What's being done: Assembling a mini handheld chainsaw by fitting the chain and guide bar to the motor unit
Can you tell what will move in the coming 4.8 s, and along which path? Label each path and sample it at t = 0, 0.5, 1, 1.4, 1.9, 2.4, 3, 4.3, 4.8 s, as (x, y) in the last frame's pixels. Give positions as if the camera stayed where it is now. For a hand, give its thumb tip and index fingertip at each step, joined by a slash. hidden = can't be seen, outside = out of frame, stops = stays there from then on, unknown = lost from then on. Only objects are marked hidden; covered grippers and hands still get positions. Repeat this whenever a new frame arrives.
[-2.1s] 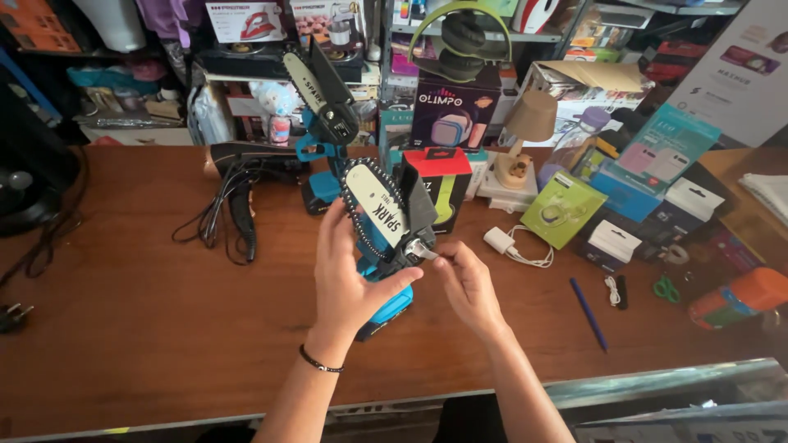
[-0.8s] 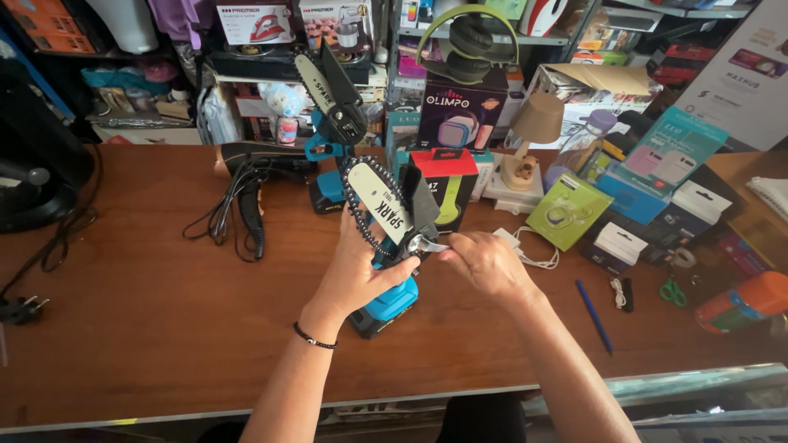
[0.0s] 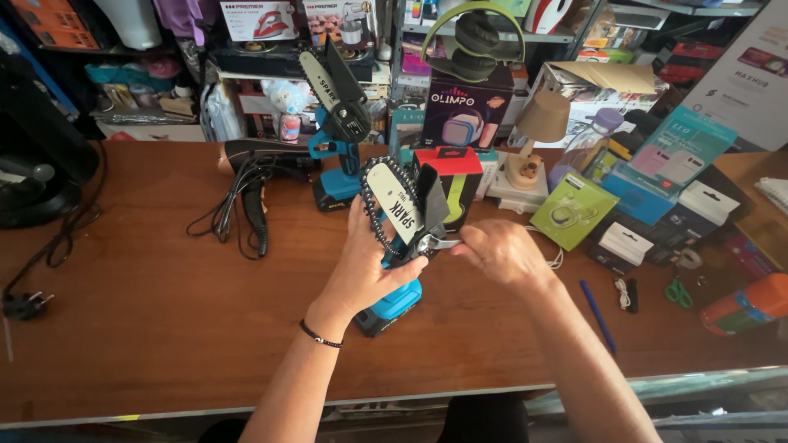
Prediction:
small silver wrench: (446, 244) (443, 226) (447, 253) (474, 278) (445, 278) stops
left hand: (428, 262)/(418, 213) (426, 259)/(417, 209) (429, 261)/(415, 208) (427, 263)/(407, 204) (429, 262)/(404, 204) (428, 262)/(408, 213) stops
right hand: (454, 252)/(467, 239) (459, 207)/(474, 208) (473, 256)/(466, 256) (482, 289)/(490, 285) (448, 267)/(456, 254) (421, 241)/(430, 238) (425, 241)/(433, 240) (423, 244)/(426, 239) (424, 244)/(432, 245)

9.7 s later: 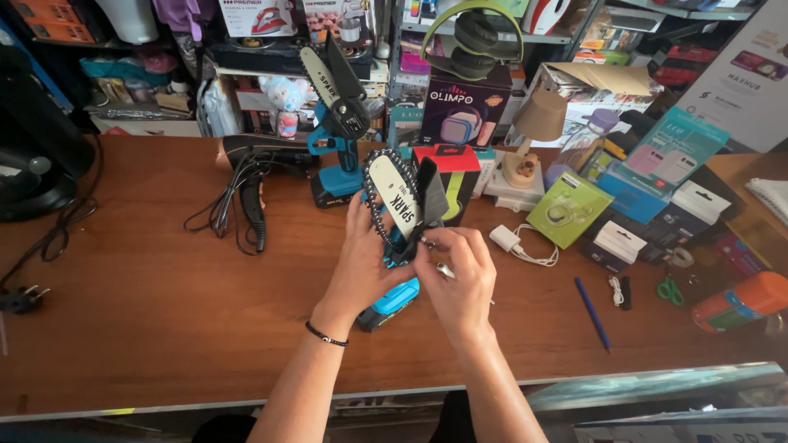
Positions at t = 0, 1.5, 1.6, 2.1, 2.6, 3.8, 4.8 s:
blue mini chainsaw motor unit: (396, 258) (398, 259) (398, 259) (401, 258) (402, 263) (390, 269) (391, 283)
small metal nut: (424, 240) (451, 250) (461, 254) hidden hidden hidden hidden
left hand: (429, 253)/(410, 209) (429, 260)/(408, 208) (430, 261)/(409, 210) (423, 263)/(403, 208) (399, 255)/(374, 173) (372, 227)/(363, 218) (388, 233)/(377, 224)
right hand: (425, 241)/(429, 236) (448, 252)/(455, 244) (462, 260)/(468, 250) (477, 297)/(489, 298) (403, 311)/(461, 250) (449, 234)/(470, 202) (399, 186)/(402, 179)

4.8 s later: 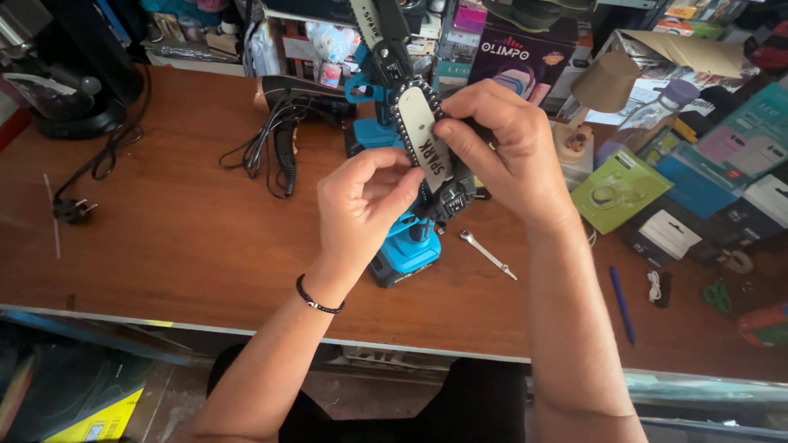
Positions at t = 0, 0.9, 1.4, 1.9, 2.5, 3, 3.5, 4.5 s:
left hand: (421, 178)/(411, 167) (422, 182)/(415, 176) (429, 188)/(418, 184) (430, 189)/(418, 190) stops
right hand: (440, 125)/(444, 118) (436, 130)/(444, 125) (441, 138)/(452, 134) (440, 137)/(446, 136) (448, 141)/(441, 92) (538, 103)/(536, 95) (497, 160)/(498, 128) (499, 154)/(466, 138)

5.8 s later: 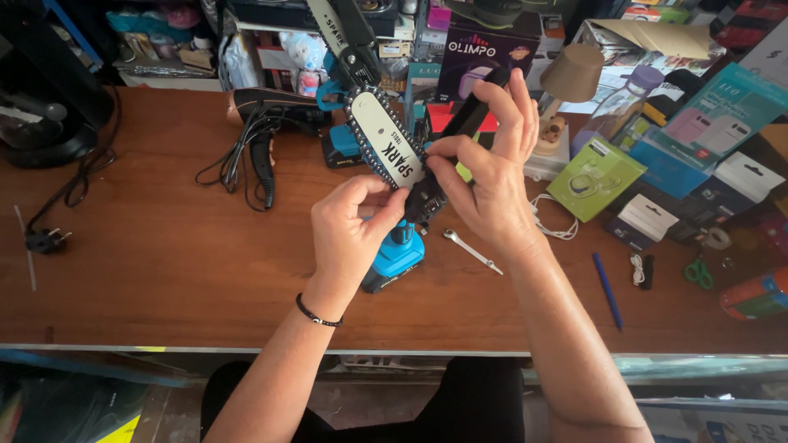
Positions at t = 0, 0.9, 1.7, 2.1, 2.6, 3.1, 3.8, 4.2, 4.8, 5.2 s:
left hand: (405, 194)/(390, 196) (405, 195)/(392, 198) (407, 195)/(392, 197) (406, 197)/(393, 197) (407, 200)/(395, 196) (403, 204)/(396, 200) (406, 203)/(398, 198) (406, 203)/(400, 200) (398, 216)/(395, 206) (399, 216)/(378, 196)
right hand: (434, 153)/(432, 156) (442, 151)/(439, 154) (434, 155)/(431, 156) (432, 158)/(431, 158) (430, 160)/(431, 158) (431, 159)/(434, 160) (435, 173)/(490, 108) (441, 181)/(453, 144) (464, 203)/(458, 171) (460, 223)/(457, 196)

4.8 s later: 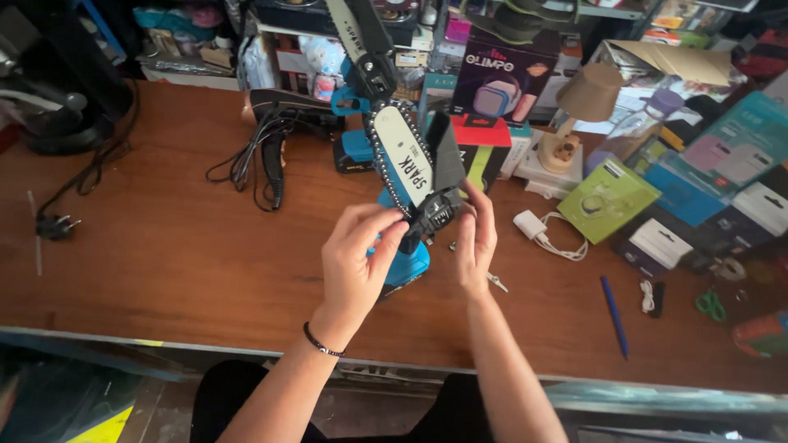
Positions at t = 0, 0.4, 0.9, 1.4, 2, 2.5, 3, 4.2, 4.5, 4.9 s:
white guide bar with chain: (403, 154) (393, 154) (390, 142) (388, 144) (389, 141) (387, 152) (356, 144) (380, 143) (382, 149) (379, 141)
black plastic side cover: (437, 214) (433, 213) (431, 207) (429, 210) (436, 231) (446, 255) (441, 258) (455, 269) stops
left hand: (404, 223)/(401, 213) (405, 223)/(385, 202) (415, 180)/(394, 189) (421, 185)/(401, 187) (419, 187)/(399, 191) (416, 188)/(404, 196) (409, 182)/(391, 191) (420, 189)/(393, 198) (424, 191)/(398, 195) (426, 189)/(403, 193)
right hand: (470, 214)/(466, 182) (465, 234)/(464, 207) (449, 190)/(487, 147) (383, 237)/(457, 194) (393, 240)/(476, 202) (413, 261)/(470, 229) (415, 265)/(462, 236) (438, 214)/(452, 167) (430, 205)/(423, 171) (444, 199)/(453, 189)

